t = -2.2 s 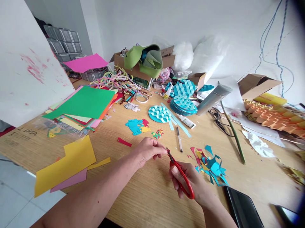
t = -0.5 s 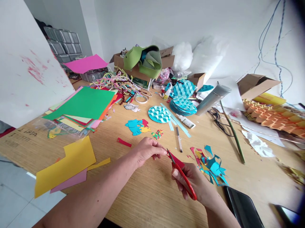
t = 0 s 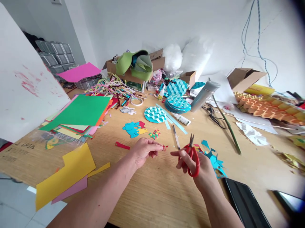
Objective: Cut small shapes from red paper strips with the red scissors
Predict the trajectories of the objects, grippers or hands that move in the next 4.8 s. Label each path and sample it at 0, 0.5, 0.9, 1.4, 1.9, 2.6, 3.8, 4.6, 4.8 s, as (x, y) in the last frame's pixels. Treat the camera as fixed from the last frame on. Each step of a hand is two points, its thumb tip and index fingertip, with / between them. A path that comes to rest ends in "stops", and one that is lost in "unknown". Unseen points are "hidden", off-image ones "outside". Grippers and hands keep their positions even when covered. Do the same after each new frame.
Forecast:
red scissors: (192, 157) (184, 156) (189, 153) (191, 153) (191, 153) (180, 156) (193, 153) (189, 153) (186, 154)
red paper strip: (164, 148) (169, 156) (174, 158) (176, 158) (176, 158) (166, 164) (167, 148) (167, 151) (168, 151)
small red paper cutout: hidden hidden (160, 150) (152, 153) stops
left hand: (165, 148)/(163, 149) (167, 152)/(166, 153) (160, 150)/(159, 151) (147, 145)/(150, 147) (151, 147)/(155, 146) (170, 154)/(166, 152) (168, 151)/(165, 149) (169, 155)/(173, 150) (171, 152)/(170, 150)
right hand: (177, 150)/(176, 156) (171, 156)/(174, 154) (174, 151)/(178, 151) (176, 150)/(180, 150) (176, 150)/(179, 151) (167, 160)/(171, 158) (183, 146)/(182, 153) (175, 151)/(178, 150) (174, 152)/(176, 151)

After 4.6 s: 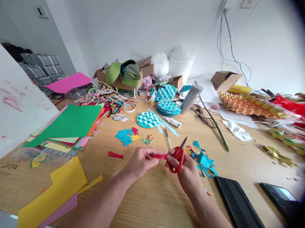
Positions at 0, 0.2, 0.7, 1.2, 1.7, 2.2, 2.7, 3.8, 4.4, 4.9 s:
red scissors: (179, 156) (177, 157) (169, 172) (168, 175) stops
red paper strip: (159, 156) (159, 156) (150, 147) (154, 151) (151, 150) stops
left hand: (160, 160)/(164, 154) (162, 157)/(162, 155) (154, 146)/(150, 142) (155, 150)/(153, 148) (156, 151)/(153, 146) (157, 152)/(154, 147) stops
right hand: (166, 156)/(169, 153) (165, 157)/(167, 155) (157, 166)/(163, 178) (156, 171)/(161, 180) (154, 169)/(161, 181) (155, 167)/(157, 179) (155, 166)/(159, 181) stops

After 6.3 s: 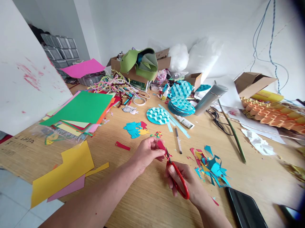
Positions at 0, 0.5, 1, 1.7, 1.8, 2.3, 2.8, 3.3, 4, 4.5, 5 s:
red paper strip: (162, 146) (162, 147) (162, 146) (162, 146) (163, 147) (165, 146) (166, 146) (166, 148) (168, 148) (169, 150) (169, 151)

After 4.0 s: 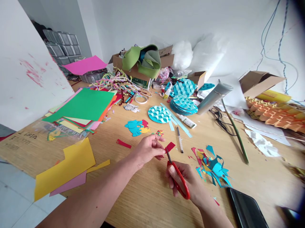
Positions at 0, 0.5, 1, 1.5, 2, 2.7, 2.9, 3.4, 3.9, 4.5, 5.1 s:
red paper strip: (170, 147) (170, 149) (171, 149) (172, 151) (173, 153) (172, 155) (172, 156) (172, 156) (173, 157) (172, 158) (168, 155)

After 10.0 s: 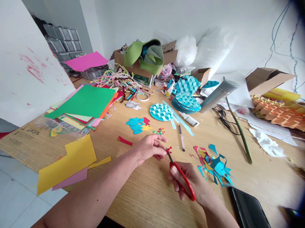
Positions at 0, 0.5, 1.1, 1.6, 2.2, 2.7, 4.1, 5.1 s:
red scissors: (182, 177) (182, 177) (195, 168) (210, 162) (194, 163) (184, 161) (193, 164) (184, 175)
red paper strip: (169, 150) (170, 151) (173, 152) (173, 152) (176, 164) (174, 162) (170, 148) (165, 144)
left hand: (169, 154)/(168, 143) (169, 153)/(167, 142) (152, 146)/(157, 142) (159, 147)/(166, 143) (170, 164)/(167, 166) (168, 163)/(165, 165) (174, 152)/(171, 150) (170, 148)/(167, 144)
right hand: (166, 168)/(172, 181) (166, 168)/(174, 181) (187, 155)/(183, 169) (199, 149)/(192, 158) (183, 155)/(187, 158) (181, 160)/(183, 163) (177, 160)/(181, 158) (169, 167)/(176, 179)

